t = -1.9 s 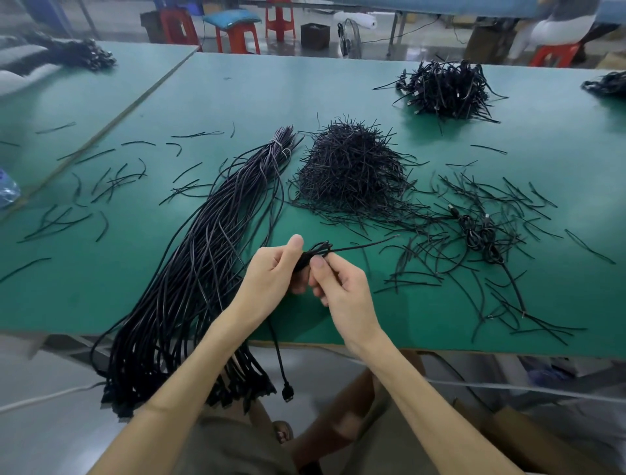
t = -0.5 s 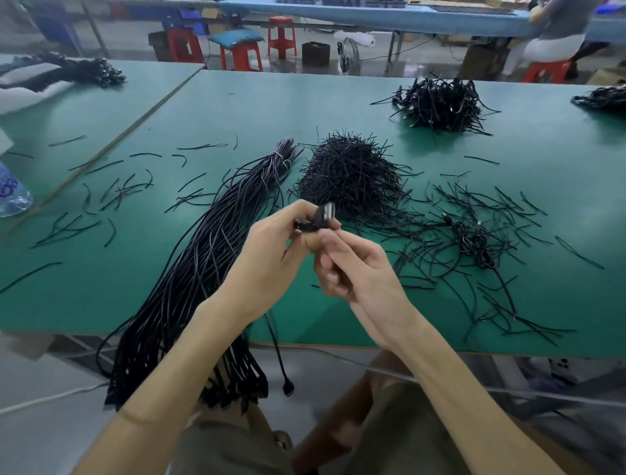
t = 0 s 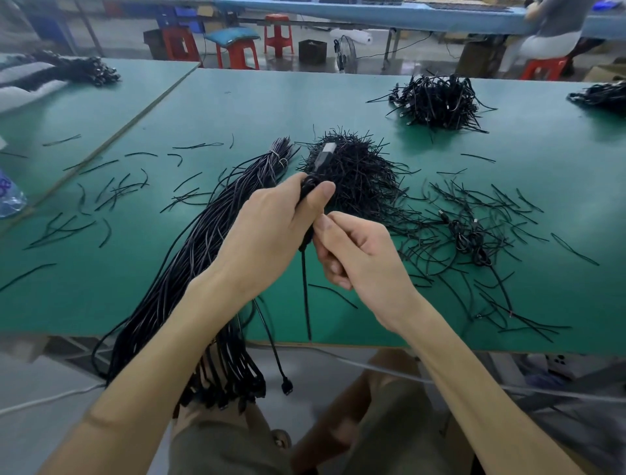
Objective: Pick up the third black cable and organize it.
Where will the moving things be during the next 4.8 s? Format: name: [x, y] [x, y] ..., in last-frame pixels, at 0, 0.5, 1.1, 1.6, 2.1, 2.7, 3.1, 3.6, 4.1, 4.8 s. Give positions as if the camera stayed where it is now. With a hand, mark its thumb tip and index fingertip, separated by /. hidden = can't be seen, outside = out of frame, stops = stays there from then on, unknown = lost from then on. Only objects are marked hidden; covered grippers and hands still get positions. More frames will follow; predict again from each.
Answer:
black USB cable: [311, 191] [300, 263] [307, 248] [317, 247] [302, 268] [317, 245] [310, 250] [316, 253] [319, 254] [320, 259]
left hand: [328, 181]/[303, 214] [325, 235]/[315, 282] [314, 261]/[332, 226] [318, 228]/[336, 239] [319, 236]/[319, 252] [321, 269]/[312, 255] [318, 225]/[305, 272] [314, 239]/[321, 259] [320, 254]/[316, 263] [317, 248]/[323, 271]
right hand: [321, 220]/[330, 255] [310, 263]/[326, 285] [322, 247]/[332, 276] [322, 242]/[331, 272] [316, 255]/[329, 280] [325, 244]/[331, 271] [322, 246]/[330, 270] [329, 250]/[334, 273] [332, 245]/[334, 270] [337, 250]/[342, 268]

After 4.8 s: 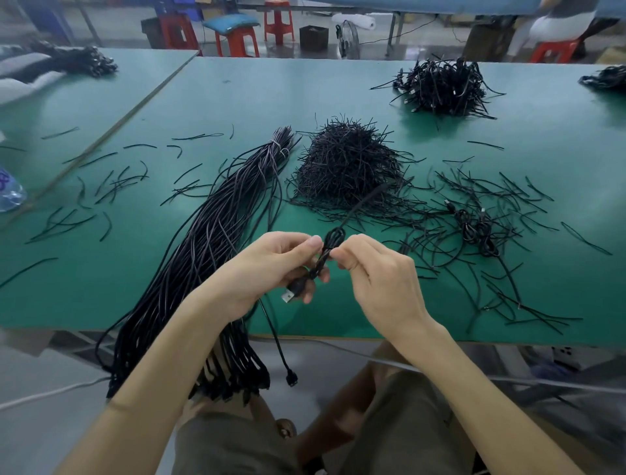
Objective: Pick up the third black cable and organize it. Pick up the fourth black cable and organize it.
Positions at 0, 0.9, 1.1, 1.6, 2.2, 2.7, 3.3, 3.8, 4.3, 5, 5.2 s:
black USB cable: [325, 253] [329, 221] [316, 252] [356, 239] [467, 214] [464, 218] [461, 223] stops
black USB cable: hidden hidden hidden hidden hidden [274, 226] [293, 214] [300, 245] [292, 243] [302, 242] [331, 244]
left hand: [321, 241]/[328, 265] [326, 217]/[323, 244] [322, 230]/[320, 256] [358, 251]/[365, 232] [268, 250]/[246, 245] [270, 232]/[264, 237] [299, 235]/[294, 235] [304, 246]/[302, 260] [212, 237]/[229, 199] [265, 240]/[261, 215] [264, 239]/[258, 214]
right hand: [342, 243]/[348, 261] [330, 235]/[335, 253] [327, 246]/[337, 264] [359, 234]/[348, 238] [468, 218]/[478, 212] [427, 220]/[432, 207] [308, 249]/[287, 211] [310, 260]/[294, 240] [286, 238]/[298, 225] [308, 252]/[303, 246] [338, 261]/[327, 230]

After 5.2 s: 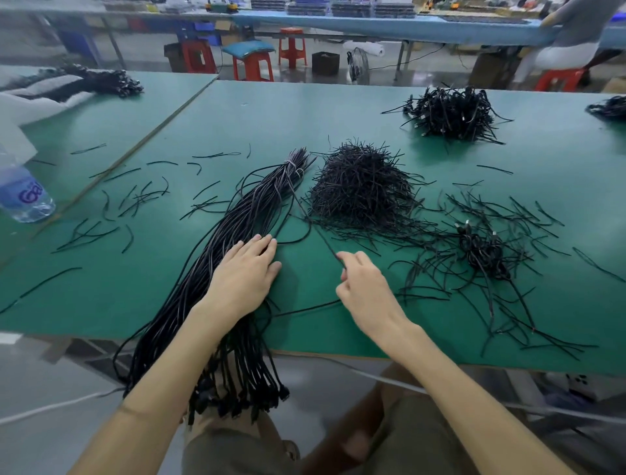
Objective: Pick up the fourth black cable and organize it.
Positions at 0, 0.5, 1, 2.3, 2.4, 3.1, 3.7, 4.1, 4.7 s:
black USB cable: [342, 262] [396, 250] [418, 247] [397, 254] [399, 252] [352, 266] [359, 281] [355, 288] [336, 264]
left hand: [277, 256]/[272, 231] [274, 258]/[271, 233] [263, 260]/[276, 238] [393, 333]/[384, 330] [395, 333]/[386, 332] [348, 256]/[355, 274] [283, 215]/[304, 227] [311, 229]/[314, 274] [321, 229]/[364, 233]
right hand: [349, 280]/[339, 248] [400, 259]/[391, 234] [423, 256]/[415, 238] [392, 249]/[376, 239] [390, 250]/[374, 236] [357, 269]/[352, 266] [373, 289]/[372, 300] [372, 281]/[401, 309] [350, 265]/[362, 304]

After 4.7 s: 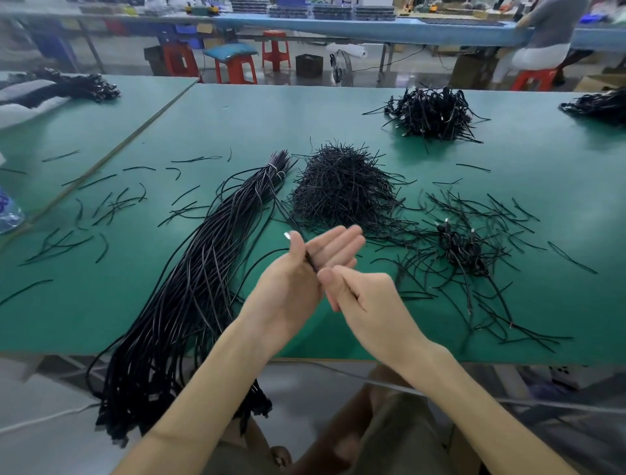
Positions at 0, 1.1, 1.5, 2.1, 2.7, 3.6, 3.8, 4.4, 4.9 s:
black USB cable: [315, 266] [302, 262] [312, 278] [312, 260] [291, 259] [304, 275] [312, 270] [311, 278] [323, 285]
left hand: [299, 232]/[343, 234] [279, 224]/[307, 222] [303, 239]/[303, 275] [298, 239]/[329, 243] [287, 232]/[313, 221] [314, 261]/[340, 265] [314, 259]/[339, 270] [308, 275]/[311, 279] [318, 275]/[306, 270]
right hand: [327, 267]/[342, 306] [320, 259]/[343, 297] [343, 242]/[368, 279] [304, 247]/[296, 258] [301, 263]/[297, 248] [303, 284]/[294, 254] [310, 281]/[311, 250] [304, 298]/[301, 254] [326, 293]/[330, 295]

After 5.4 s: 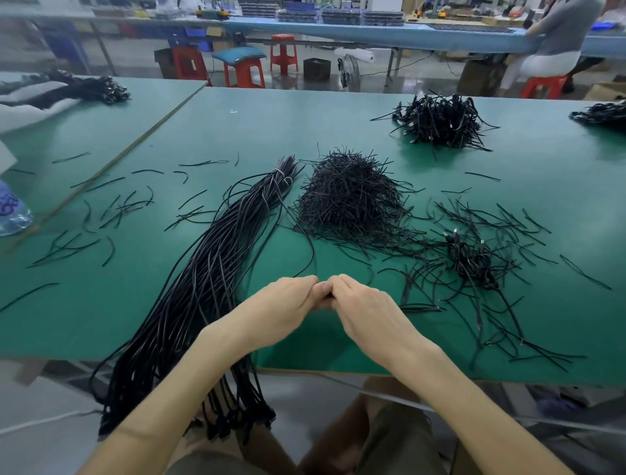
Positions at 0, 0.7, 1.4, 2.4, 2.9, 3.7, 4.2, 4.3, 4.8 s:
black USB cable: [325, 292] [328, 280] [312, 249] [318, 252] [310, 249] [325, 270] [321, 268] stops
black twist tie: hidden hidden [351, 264] [318, 266] [315, 262] [316, 274] [312, 276] [313, 276] [318, 280]
left hand: [328, 282]/[306, 307] [322, 271]/[309, 297] [307, 248]/[297, 272] [312, 248]/[309, 275] [303, 243]/[304, 269] [320, 262]/[306, 289] [310, 254]/[303, 284] stops
right hand: [332, 294]/[330, 295] [334, 285]/[327, 267] [360, 259]/[363, 264] [317, 270]/[324, 271] [311, 274]/[322, 259] [313, 267]/[306, 258] [309, 279]/[320, 271] [312, 280]/[322, 273] [322, 281]/[329, 277]

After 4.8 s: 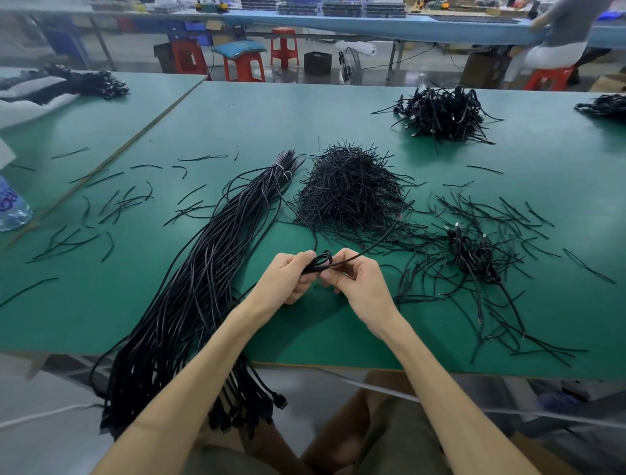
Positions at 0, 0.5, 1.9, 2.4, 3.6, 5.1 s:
black USB cable: [319, 262] [331, 255] [332, 261] [339, 263] [339, 269] [382, 236]
black twist tie: [319, 274] [334, 260] [334, 266] [347, 269] [346, 269] hidden
left hand: [312, 250]/[301, 279] [308, 242]/[323, 252] [327, 265]/[335, 241] [342, 262]/[336, 257] [341, 270]/[316, 259] [315, 241]/[317, 252]
right hand: [322, 275]/[329, 271] [339, 255]/[340, 265] [341, 261]/[341, 271] [347, 273]/[339, 270] [343, 275]/[343, 276] [380, 225]/[374, 238]

